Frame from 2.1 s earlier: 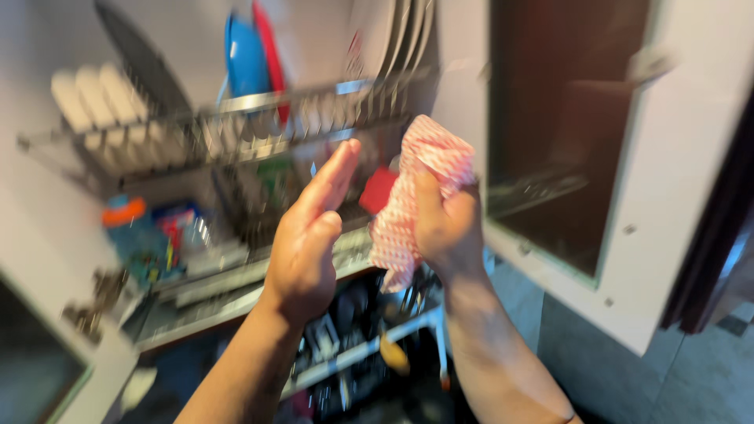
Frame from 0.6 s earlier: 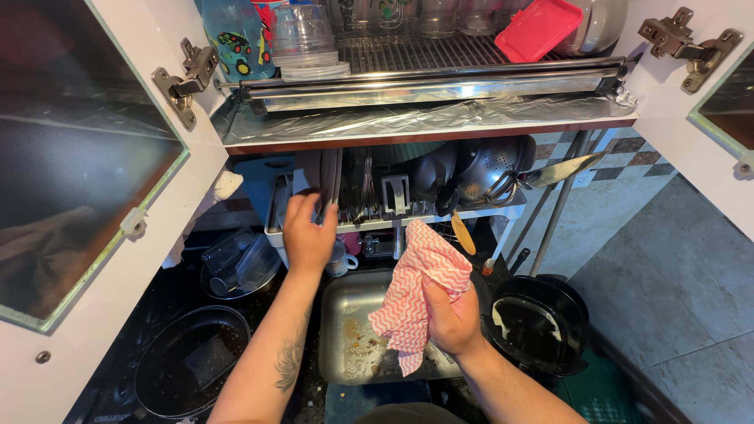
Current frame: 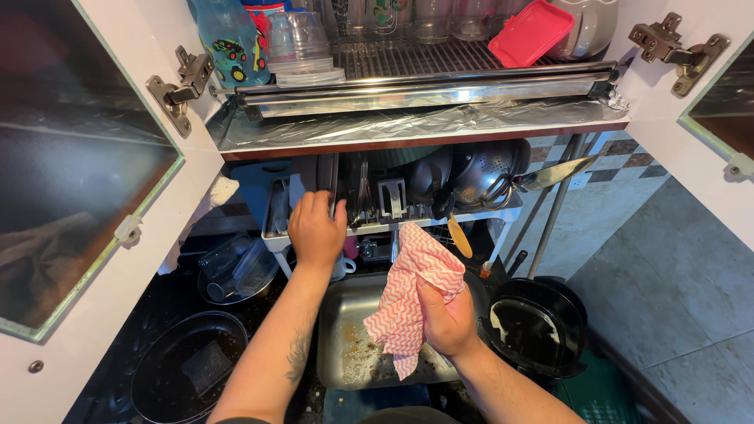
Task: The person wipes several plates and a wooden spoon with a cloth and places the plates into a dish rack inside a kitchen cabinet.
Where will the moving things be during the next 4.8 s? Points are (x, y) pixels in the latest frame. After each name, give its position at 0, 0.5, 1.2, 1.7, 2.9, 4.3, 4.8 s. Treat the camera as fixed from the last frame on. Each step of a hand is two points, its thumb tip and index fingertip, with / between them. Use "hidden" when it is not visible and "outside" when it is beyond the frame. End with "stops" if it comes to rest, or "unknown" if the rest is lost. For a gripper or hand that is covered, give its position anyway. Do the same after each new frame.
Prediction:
pink and white zigzag cloth: (410, 292) (408, 293) (411, 290) (413, 284) (403, 245) (410, 230) (413, 258)
white plate with square spiral pattern: (333, 181) (334, 173) (343, 181) (346, 188) (385, 276) (382, 282) (387, 302)
left hand: (343, 204)/(332, 199) (333, 205)/(333, 210) (350, 216)/(337, 208) (353, 226)/(334, 189) (326, 265)/(335, 252) (341, 262)/(345, 253) (355, 268)/(360, 260)
right hand: (421, 280)/(410, 264) (419, 281)/(409, 261) (422, 278)/(411, 257) (424, 274)/(415, 249) (385, 304)/(373, 259) (397, 274)/(405, 247) (387, 247)/(388, 245)

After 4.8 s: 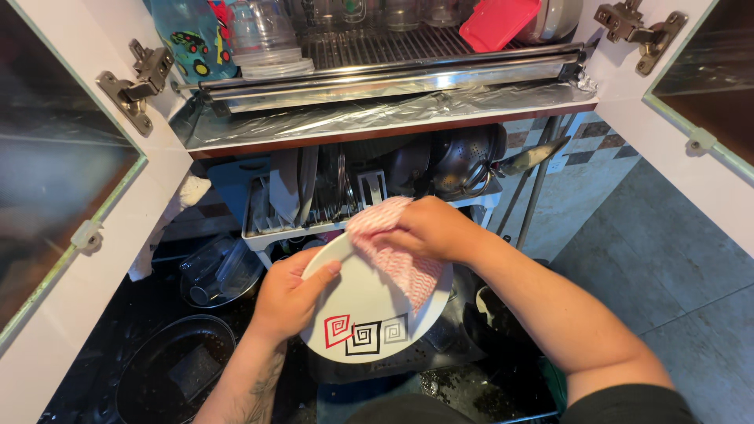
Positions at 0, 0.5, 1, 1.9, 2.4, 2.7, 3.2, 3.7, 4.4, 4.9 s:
pink and white zigzag cloth: (398, 247) (424, 244) (428, 248) (402, 297) (395, 156) (407, 328) (474, 297) (606, 284) hidden outside
white plate with square spiral pattern: (375, 292) (357, 247) (365, 238) (358, 215) (420, 259) (398, 230) (406, 227) (519, 188) outside outside
left hand: (340, 261)/(345, 253) (299, 239)/(304, 243) (311, 248)/(298, 224) (291, 217)/(294, 215) (344, 229)/(345, 226) (321, 218)/(324, 224) (329, 212)/(334, 219) (424, 175)/(390, 123) outside outside
right hand: (372, 238)/(373, 236) (426, 236)/(412, 230) (427, 231)/(418, 249) (428, 261)/(411, 253) (458, 271)/(434, 234) (441, 266)/(427, 241) (466, 276)/(451, 267) (587, 260)/(580, 252) unknown

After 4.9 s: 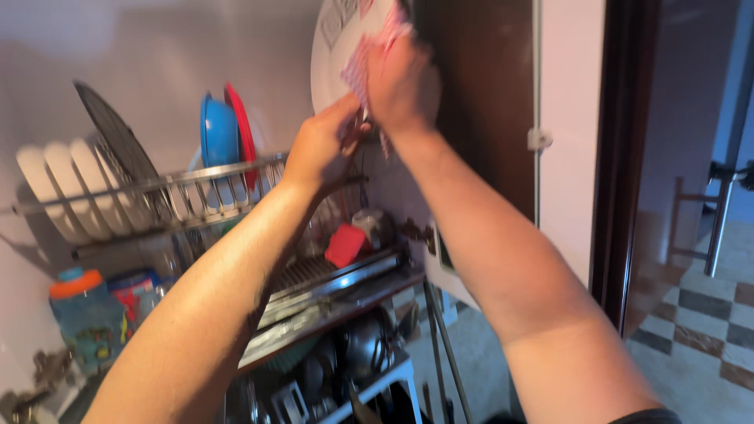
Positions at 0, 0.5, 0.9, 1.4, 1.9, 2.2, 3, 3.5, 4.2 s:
pink and white zigzag cloth: (369, 61) (338, 65) (327, 74) (330, 78) (323, 90) (333, 103) (436, 275) (427, 388) (429, 412)
white plate with square spiral pattern: (353, 61) (334, 49) (324, 71) (317, 84) (304, 95) (301, 109) hidden hidden hidden
wooden spoon: (372, 403) (372, 403) (372, 403) (372, 403) (372, 403) (372, 403) (372, 403) (373, 421) outside
left hand: (355, 131)/(367, 118) (342, 120)/(341, 128) (323, 135)/(330, 139) (324, 144)/(333, 145) (323, 147)/(333, 146) (322, 163)/(346, 143) (348, 332)/(347, 298) (379, 423)/outside outside
right hand: (373, 40)/(386, 57) (352, 55)/(364, 61) (345, 70)/(351, 75) (342, 79)/(346, 84) (335, 76)/(337, 78) (362, 79)/(371, 93) (435, 273)/(429, 277) (433, 384)/(426, 370) (440, 400)/(432, 389)

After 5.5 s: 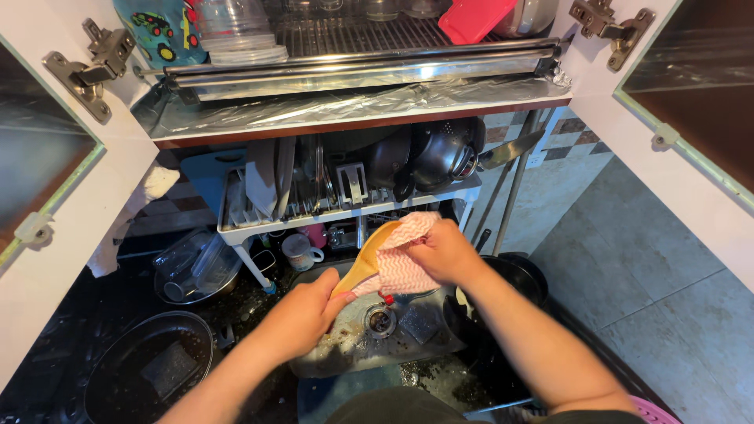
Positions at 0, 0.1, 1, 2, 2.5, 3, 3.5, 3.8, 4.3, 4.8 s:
pink and white zigzag cloth: (401, 257) (406, 258) (410, 237) (392, 227) (355, 297) (332, 313) (334, 356) (305, 411) outside outside
wooden spoon: (351, 277) (350, 277) (356, 274) (399, 240) (381, 236) (340, 256) (235, 359) outside outside outside
left hand: (353, 293)/(332, 300) (348, 295)/(325, 299) (349, 294)/(328, 300) (369, 303)/(371, 319) (367, 313)/(370, 293) (322, 306)/(343, 308) (270, 368)/(272, 352) outside outside outside
right hand: (401, 242)/(390, 236) (401, 245)/(395, 240) (420, 259)/(407, 248) (417, 210)/(413, 200) (353, 293)/(342, 268) (337, 322)/(317, 283) (322, 357)/(306, 349) (285, 414)/(276, 408) outside outside

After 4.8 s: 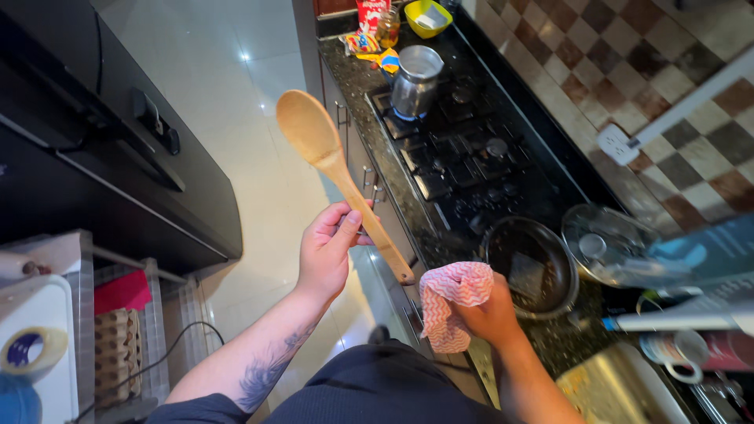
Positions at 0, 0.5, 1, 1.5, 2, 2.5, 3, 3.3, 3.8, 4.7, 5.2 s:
pink and white zigzag cloth: (450, 299) (443, 190) (415, 136) (415, 139) (418, 150) (415, 135) (427, 131) (452, 144) (486, 198) outside outside
wooden spoon: (344, 183) (343, 90) (340, 66) (370, 76) (376, 86) (371, 74) (367, 70) (367, 70) (367, 70) hidden hidden
left hand: (357, 211)/(366, 199) (333, 110)/(338, 100) (330, 82)/(327, 76) (360, 81)/(362, 75) (367, 89)/(369, 84) (363, 77)/(363, 73) (387, 67)/(390, 67) (417, 99)/(422, 96) (457, 171)/(464, 169) (593, 421)/(606, 420) outside
right hand: (445, 286)/(453, 289) (438, 187)/(439, 177) (414, 136)/(415, 129) (417, 137)/(420, 135) (418, 142)/(425, 147) (413, 131)/(418, 129) (426, 127)/(434, 126) (445, 138)/(452, 136) (480, 198)/(489, 187) outside outside

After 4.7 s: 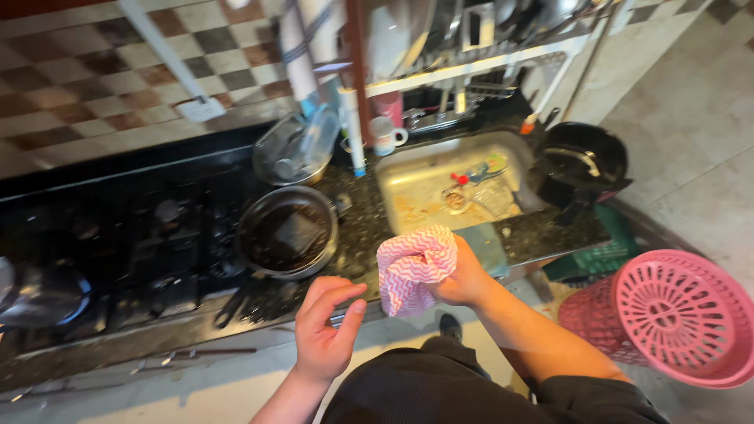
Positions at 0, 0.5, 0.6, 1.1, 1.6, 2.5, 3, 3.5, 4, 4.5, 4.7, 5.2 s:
pink and white zigzag cloth: (413, 266) (548, 170) (555, 160) (520, 146) (537, 117) (527, 117) (593, 63) (576, 67) (532, 97) (551, 85) (547, 105) (543, 57)
white plate with square spiral pattern: (417, 35) (417, 35) (417, 35) (417, 35) (428, 5) (443, 36) (482, 96) (505, 106) (510, 93) (514, 111) (509, 106) (542, 134)
left hand: (361, 299)/(363, 287) (529, 174)/(533, 164) (535, 159)/(538, 149) (497, 92)/(504, 83) (441, 2)/outside (462, 37)/(451, 42) (459, 84)/(458, 78) (477, 81)/(478, 83) (463, 78)/(475, 78) (482, 87)/(494, 98) (463, 80)/(475, 87) (516, 89)/(518, 98)
right hand: (405, 272)/(399, 255) (547, 183)/(531, 161) (553, 171)/(538, 150) (537, 158)/(532, 141) (561, 119)/(550, 100) (545, 118)/(537, 96) (586, 76)/(565, 53) (537, 116)/(538, 67) (528, 151)/(502, 123) (517, 118)/(510, 71) (535, 153)/(508, 123) (540, 78)/(527, 28)

